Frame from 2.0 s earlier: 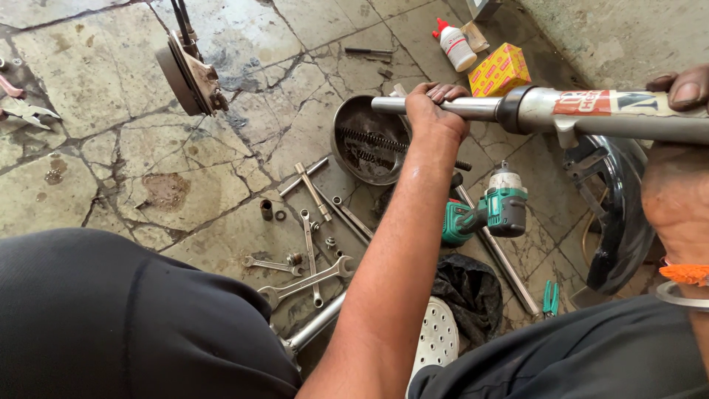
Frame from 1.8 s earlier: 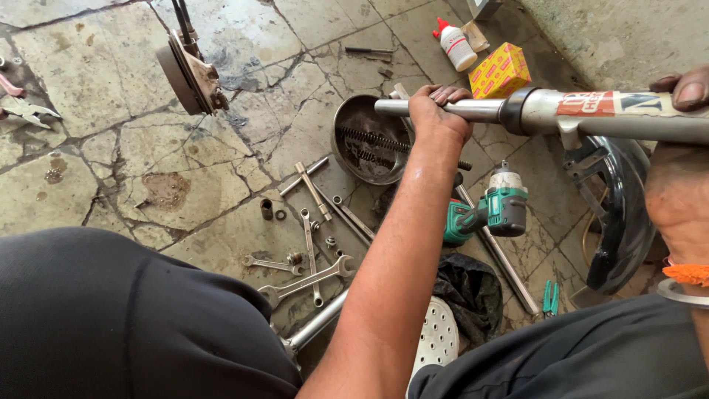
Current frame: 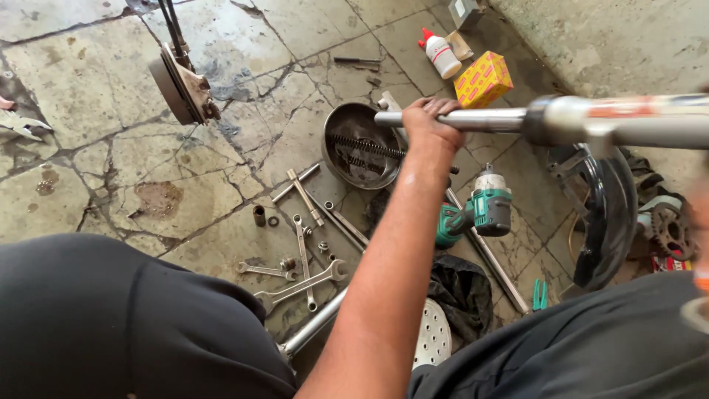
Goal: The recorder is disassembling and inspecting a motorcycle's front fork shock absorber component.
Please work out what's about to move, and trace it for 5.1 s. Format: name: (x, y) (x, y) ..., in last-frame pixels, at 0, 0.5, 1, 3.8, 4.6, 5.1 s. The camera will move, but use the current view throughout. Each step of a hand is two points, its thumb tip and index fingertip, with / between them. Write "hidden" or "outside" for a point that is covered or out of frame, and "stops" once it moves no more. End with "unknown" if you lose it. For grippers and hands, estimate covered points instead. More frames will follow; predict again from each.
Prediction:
fork leg with red sticker: (559, 120) (571, 153) (553, 156) (592, 149) (573, 155) (522, 152)
left hand: (426, 97)/(421, 111) (412, 133)/(408, 145) (415, 125)/(410, 145) (419, 117)/(411, 135) (407, 116)/(400, 136) (416, 125)/(411, 137)

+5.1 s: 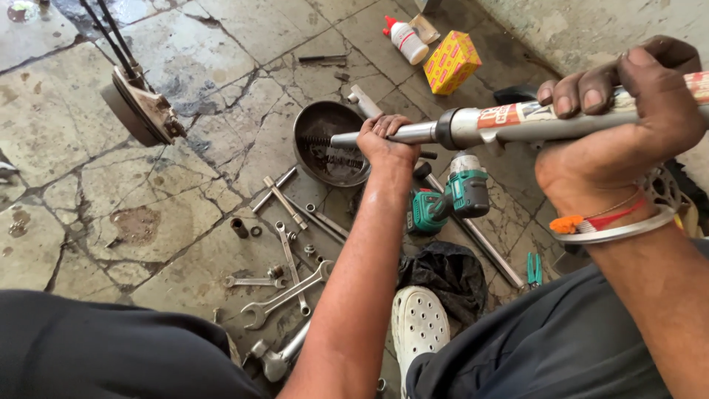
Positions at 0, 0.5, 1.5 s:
fork leg with red sticker: (476, 126) (502, 131) (486, 134)
right hand: (636, 71)/(638, 69) outside/(689, 86) (659, 70)/(656, 60)

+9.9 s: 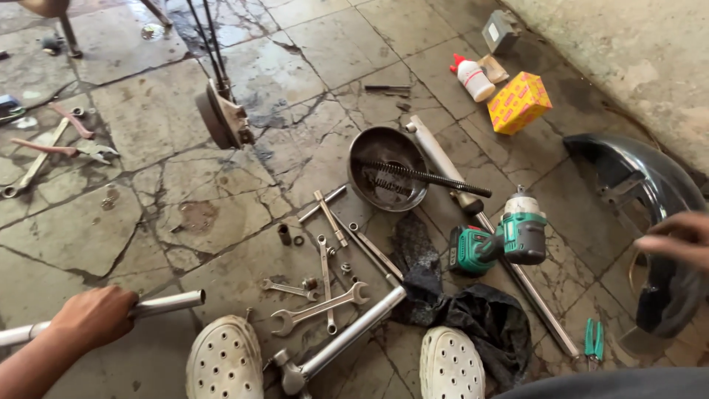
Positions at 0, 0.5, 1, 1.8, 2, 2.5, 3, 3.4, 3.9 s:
fork leg with red sticker: (28, 334) (50, 322) (45, 326) (132, 278) stops
long coil spring: (423, 176) (423, 176) (423, 176) (423, 176) (420, 172) (419, 164) (431, 164) (426, 143) (415, 135)
left hand: (125, 315)/(124, 311) (130, 319)/(129, 308) (134, 318)/(136, 293) (359, 131)/(334, 127) (367, 148)/(346, 139) (346, 161)/(334, 158) (339, 161)/(331, 157) (339, 160)/(334, 160) (338, 159)/(334, 163)
right hand: (641, 248)/(649, 236) (511, 274)/(528, 267) (512, 279)/(524, 271) (498, 198)/(498, 191) (485, 184)/(480, 181) (486, 172)/(482, 171) (496, 158)/(491, 155) (498, 139)/(492, 137) (485, 132)/(480, 128)

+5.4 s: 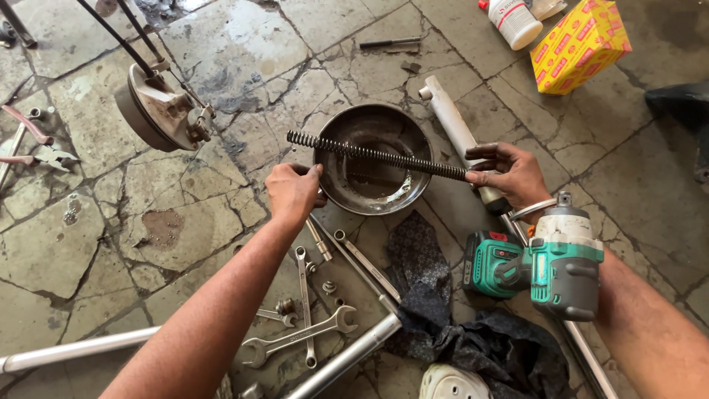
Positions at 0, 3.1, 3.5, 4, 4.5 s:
silver fork leg with black seal: (506, 217) hidden outside outside outside
long coil spring: (382, 157) (342, 196) stops
round dark metal pan: (373, 158) (184, 288) stops
right hand: (470, 178)/(473, 152) outside outside/(200, 396) (216, 383)/(216, 375) (213, 329)/(211, 322)

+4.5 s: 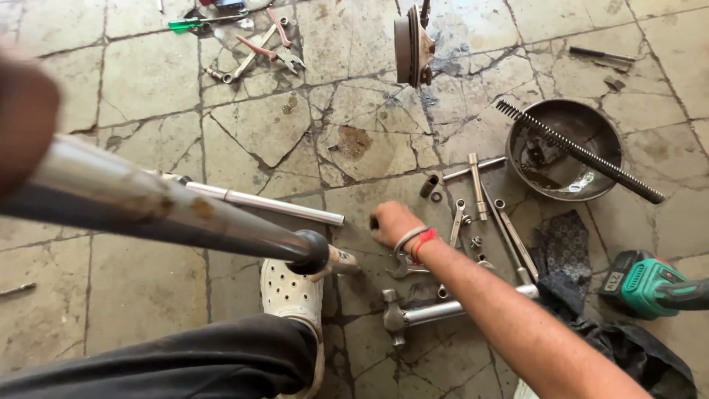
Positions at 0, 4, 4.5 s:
silver fork leg with black seal: (238, 231) hidden (377, 191)
right hand: (377, 232)/(374, 226) (459, 296)/(454, 283) (429, 247)/(432, 242)

